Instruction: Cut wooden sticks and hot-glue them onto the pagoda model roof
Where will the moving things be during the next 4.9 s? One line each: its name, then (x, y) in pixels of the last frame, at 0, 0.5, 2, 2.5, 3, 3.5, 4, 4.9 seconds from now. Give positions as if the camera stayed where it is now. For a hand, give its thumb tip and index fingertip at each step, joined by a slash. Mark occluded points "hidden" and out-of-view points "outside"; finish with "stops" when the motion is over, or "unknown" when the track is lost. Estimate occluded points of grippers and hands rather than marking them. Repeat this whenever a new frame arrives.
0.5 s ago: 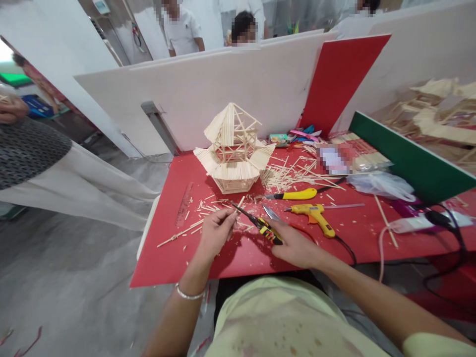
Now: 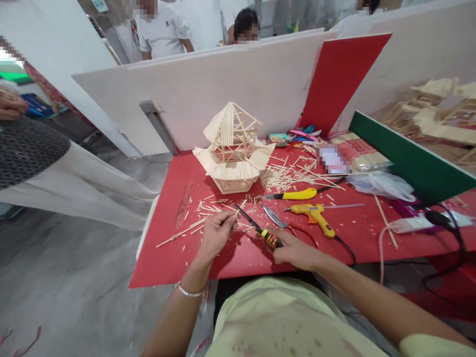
black and yellow pliers: (260, 230) (254, 224) (250, 230) (243, 226) (260, 234) stops
yellow-handled scissors: (279, 223) (279, 223) (279, 223) (279, 223) (279, 223) (300, 240) (331, 245) (286, 230)
short wooden stick: (237, 212) (229, 215) (217, 202) (230, 204) (241, 205) (241, 205) (244, 206) (246, 215)
left hand: (237, 215)/(237, 225) (234, 216)/(235, 227) (220, 202)/(216, 202) (233, 204)/(234, 202) (246, 207)/(243, 203) (245, 208)/(245, 204) (248, 210)/(248, 206) (256, 216)/(252, 217)
right hand: (276, 258)/(257, 240) (263, 243)/(258, 217) (256, 251)/(247, 237) (250, 236)/(253, 217) (289, 252)/(289, 225) (302, 248)/(296, 226) (281, 242)/(286, 215) (261, 240)/(262, 226)

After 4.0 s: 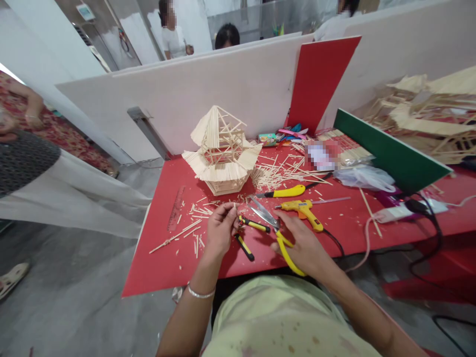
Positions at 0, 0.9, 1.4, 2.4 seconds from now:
yellow-handled scissors: (277, 233) (257, 231) (262, 229) (261, 226)
left hand: (237, 210)/(237, 206) (244, 215)/(241, 216) (243, 213)/(239, 211) (243, 213)/(241, 209)
right hand: (271, 239)/(275, 212) (252, 238)/(252, 225) (256, 235)/(259, 218) (256, 233)/(257, 216)

